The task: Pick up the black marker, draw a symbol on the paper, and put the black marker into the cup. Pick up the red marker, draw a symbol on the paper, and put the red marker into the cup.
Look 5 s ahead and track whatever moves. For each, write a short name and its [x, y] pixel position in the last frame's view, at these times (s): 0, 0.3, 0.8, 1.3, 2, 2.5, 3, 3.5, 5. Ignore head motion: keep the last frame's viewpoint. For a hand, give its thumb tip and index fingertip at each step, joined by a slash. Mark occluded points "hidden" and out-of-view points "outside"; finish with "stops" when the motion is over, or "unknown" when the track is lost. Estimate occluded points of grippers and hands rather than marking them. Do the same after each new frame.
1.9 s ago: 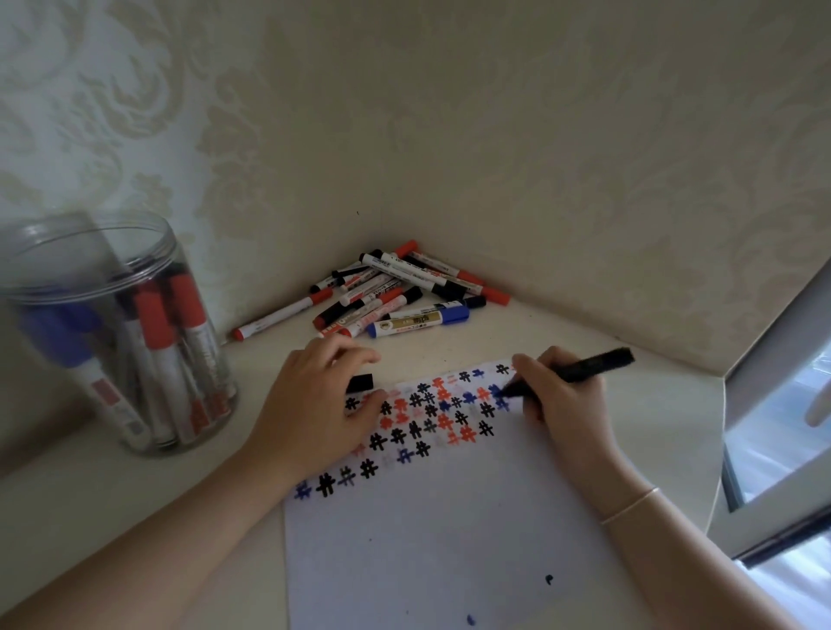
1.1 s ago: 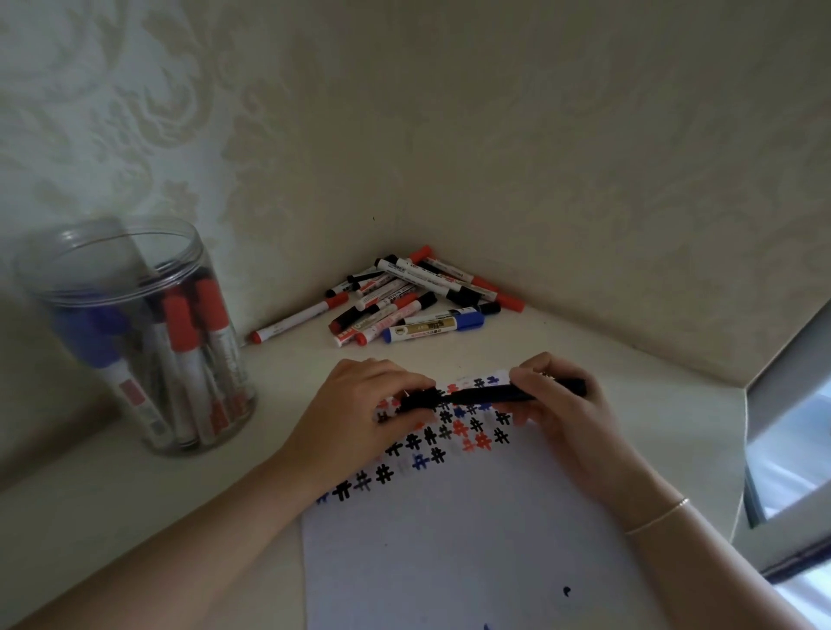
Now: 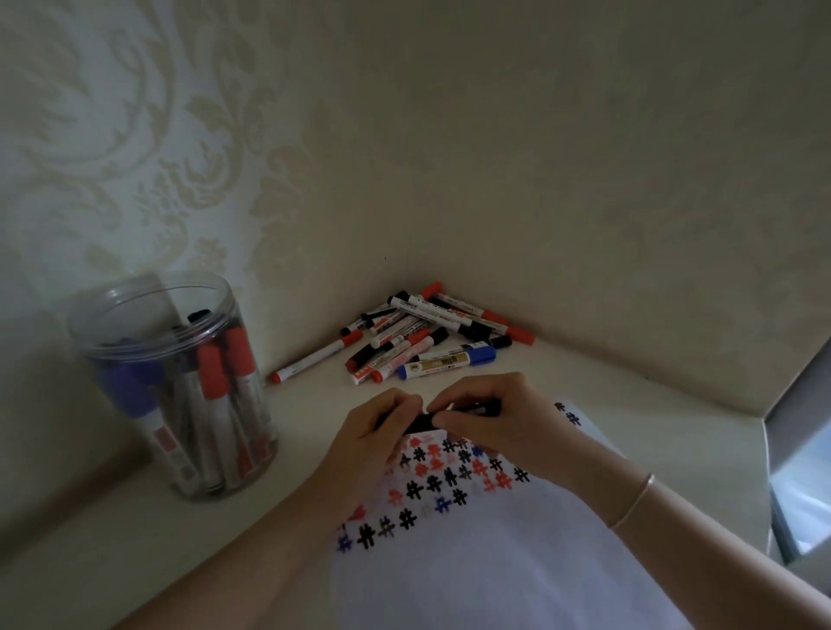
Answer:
all-black marker: [448, 416] [417, 408] [358, 268] [92, 198] hidden hidden hidden hidden hidden
black marker cap: [418, 423] [391, 419] [285, 226] [23, 111] hidden hidden hidden hidden hidden
slim white marker with red end: [316, 357] [316, 357] [316, 357] [316, 357] [320, 302] [325, 249] [443, 305] [599, 338] [571, 408]
short red marker cap: [352, 338] [352, 338] [352, 338] hidden hidden [300, 295] [361, 346] [424, 398] [419, 409]
left hand: [421, 398]/[422, 429] [394, 384]/[396, 421] [331, 198]/[313, 215] [74, 158]/[68, 99] [187, 379]/[174, 366] [267, 193]/[276, 190] [419, 347]/[431, 360] [458, 400]/[457, 373] [508, 502]/[510, 420]
right hand: [434, 415]/[425, 412] [392, 402]/[393, 413] [368, 256]/[365, 289] [306, 283]/[308, 289] [307, 361]/[287, 353] [351, 202]/[350, 203] [383, 309]/[401, 328] [546, 318]/[546, 338] [530, 425]/[559, 432]

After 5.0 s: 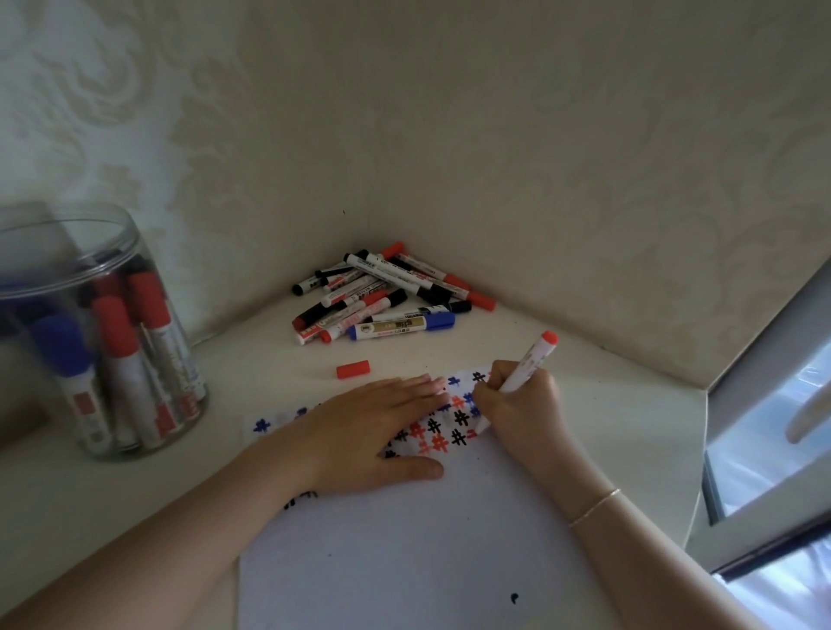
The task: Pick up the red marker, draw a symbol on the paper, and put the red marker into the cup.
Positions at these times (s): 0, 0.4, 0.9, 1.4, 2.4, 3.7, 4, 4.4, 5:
slim white marker with red end: [521, 374] [522, 375] [557, 373] [514, 374] [455, 390] [71, 184] [103, 226] [134, 343] [134, 343]
short red marker cap: [353, 370] [353, 370] [353, 370] [402, 374] [390, 378] outside [16, 128] hidden hidden
red marker with red-striped label: [332, 321] [332, 321] [332, 321] [332, 321] [332, 321] hidden hidden [281, 205] [392, 219]
left hand: [446, 467]/[458, 385] [447, 468]/[458, 384] [390, 370]/[387, 347] [414, 385]/[420, 366] [435, 367]/[429, 393] [61, 91]/[23, 37] [111, 171]/[35, 114] [102, 122]/[74, 223] [391, 264]/[414, 270]
right hand: [481, 391]/[507, 399] [478, 393]/[502, 403] [485, 356]/[502, 373] [493, 354]/[505, 374] [478, 357]/[512, 393] [307, 332]/[286, 324] [298, 306]/[282, 299] [334, 147]/[337, 148] [339, 227]/[362, 231]

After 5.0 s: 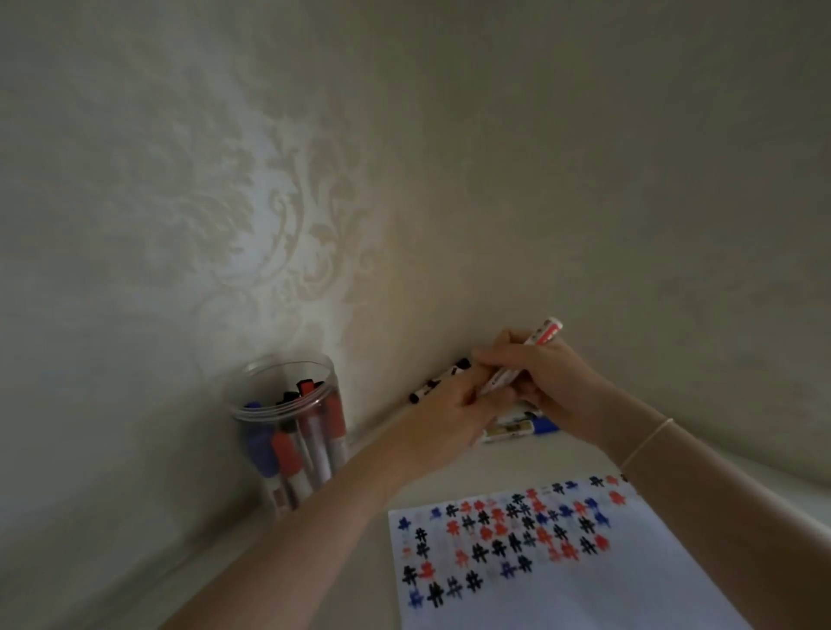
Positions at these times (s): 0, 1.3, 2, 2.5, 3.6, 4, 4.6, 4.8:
red marker with red-striped label: [522, 356] [683, 485] [681, 483] [682, 483] [637, 458] [625, 456] [586, 439] [575, 425]
long red marker cap: hidden [531, 453] [531, 453] [531, 453] [525, 462] [546, 466] [521, 442] [511, 433]
left hand: [516, 384]/[533, 387] [630, 597]/[608, 482] [632, 595]/[609, 479] [629, 594]/[607, 478] [540, 469]/[539, 449] [565, 475]/[566, 457] [541, 432]/[561, 454] [555, 406]/[564, 432]
right hand: [472, 357]/[491, 361] [622, 488]/[640, 507] [632, 491]/[651, 507] [626, 488]/[644, 510] [610, 448]/[612, 455] [602, 443]/[604, 454] [607, 411]/[614, 440] [596, 391]/[628, 436]

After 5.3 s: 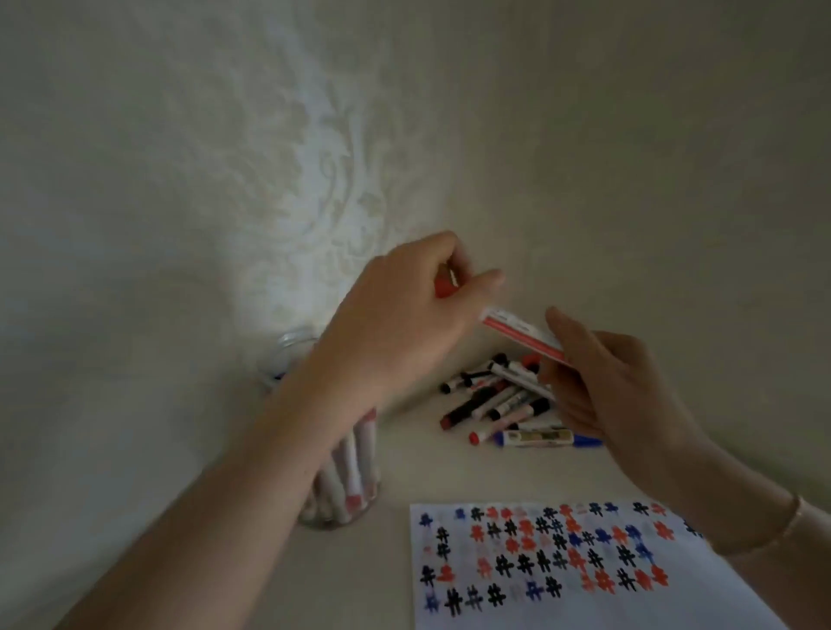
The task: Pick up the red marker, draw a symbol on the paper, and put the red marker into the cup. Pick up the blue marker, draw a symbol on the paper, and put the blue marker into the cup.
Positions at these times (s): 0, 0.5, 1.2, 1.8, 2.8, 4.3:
red marker with red-striped label: [514, 330] [301, 322] [338, 429] [335, 438] stops
long red marker cap: [445, 286] [270, 252] hidden hidden hidden hidden
thick blue and white marker: [547, 439] [547, 439] [560, 352] [594, 395] [722, 466] [728, 517]
blue marker cap: [587, 440] [568, 424] [535, 396] [529, 432] hidden [513, 456]
left hand: [510, 268]/[481, 296] [311, 296]/[302, 273] [365, 361]/[335, 378] [577, 422]/[588, 439] [553, 482]/[551, 425] outside/[629, 511]
right hand: [544, 311]/[539, 378] [532, 432]/[505, 408] [555, 333]/[562, 333] [546, 394]/[552, 408] [649, 474]/[673, 481] [679, 523]/[711, 544]

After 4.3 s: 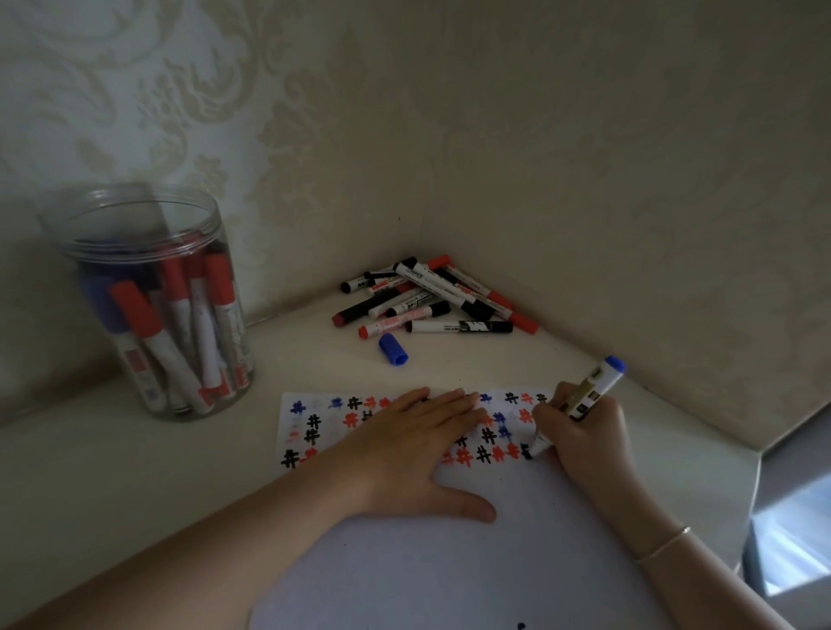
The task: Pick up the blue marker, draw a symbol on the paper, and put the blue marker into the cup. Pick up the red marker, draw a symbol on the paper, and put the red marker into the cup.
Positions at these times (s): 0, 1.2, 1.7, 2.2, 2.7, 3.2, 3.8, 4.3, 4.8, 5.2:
thick blue and white marker: [580, 403] [575, 361] [561, 365] [475, 382] [476, 393] [472, 397] [406, 329] [230, 80] [125, 163] [181, 235]
blue marker cap: [392, 348] [443, 357] [478, 370] [428, 395] [426, 395] [431, 408] [363, 337] [108, 73] [78, 73] [173, 193]
pinkish marker with red end: [403, 320] [403, 320] [403, 320] [403, 320] [403, 320] [403, 320] [403, 320] [403, 320] [403, 320] [364, 313]
black marker cap: [439, 308] [439, 308] [439, 308] [439, 308] [439, 308] [439, 308] [439, 308] [439, 308] [413, 291] [390, 275]
white paper with hash symbols: [435, 535] [435, 535] [435, 535] [545, 542] [578, 536] [573, 525] [411, 466] [384, 444] [379, 426] [379, 426]
left hand: [498, 507]/[496, 398] [448, 371]/[462, 347] [484, 383]/[501, 358] [451, 375]/[449, 396] [471, 382]/[438, 400] [479, 455]/[458, 408] [381, 337]/[374, 336] [206, 116]/[227, 87] [126, 149]/[114, 136] [196, 240]/[182, 239]
right hand: [538, 408]/[559, 423] [556, 342]/[550, 357] [533, 349]/[540, 367] [489, 347]/[499, 387] [493, 356]/[502, 387] [503, 337]/[500, 376] [407, 436]/[396, 390] [382, 362]/[381, 338] [394, 320]/[373, 300] [385, 309]/[367, 287]

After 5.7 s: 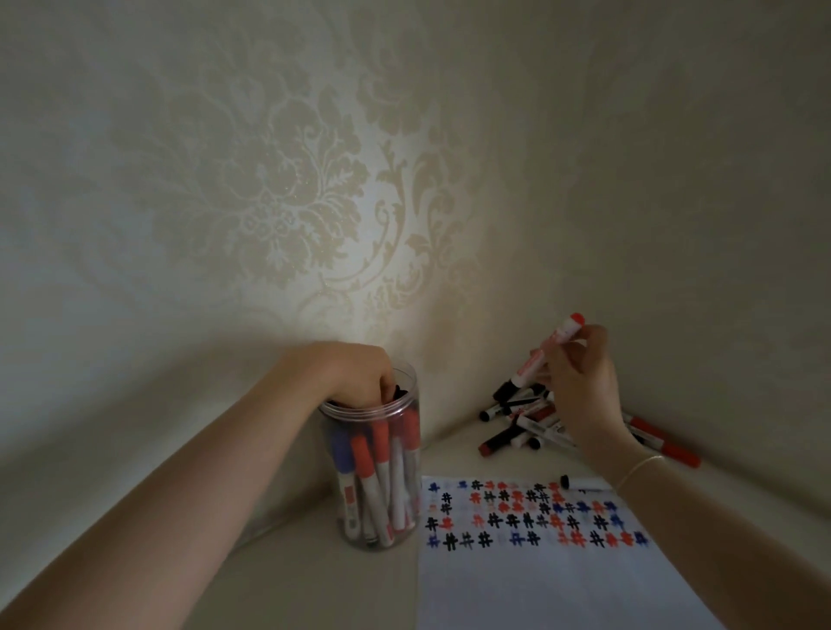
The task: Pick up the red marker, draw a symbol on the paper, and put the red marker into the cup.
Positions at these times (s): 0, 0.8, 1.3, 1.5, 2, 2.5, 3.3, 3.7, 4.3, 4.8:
pinkish marker with red end: [540, 357] [609, 419] [655, 537] [637, 552] [619, 456] [766, 474] [745, 505] [741, 504] [741, 508] [762, 515]
black marker cap: [506, 391] hidden hidden hidden hidden hidden [578, 490] [578, 492] [577, 492] [597, 503]
white marker with long black cap: [597, 483] [597, 483] [597, 483] [629, 560] [599, 456] [652, 479] stops
white marker with short black cap: [552, 431] [552, 431] [571, 513] [553, 464] [542, 450] [529, 462] stops
white paper with hash symbols: [539, 569] [539, 569] [539, 569] [539, 569] [565, 599] [589, 617] [587, 623] stops
left hand: [376, 409]/[383, 414] [597, 438]/[604, 440] [548, 494]/[553, 481] [544, 462]/[540, 442] [564, 502]/[539, 461] [576, 493]/[556, 458] [650, 571]/[618, 481] [652, 573]/[617, 481] [648, 572]/[615, 480] [609, 512]/[624, 477]
right hand: [552, 332]/[560, 334] [561, 404]/[578, 421] [667, 576]/[631, 541] [646, 572]/[640, 538] [606, 438]/[595, 423] [679, 452]/[684, 466] [686, 515]/[705, 526] [688, 514]/[710, 531] [677, 510]/[699, 529] [692, 481]/[694, 485]

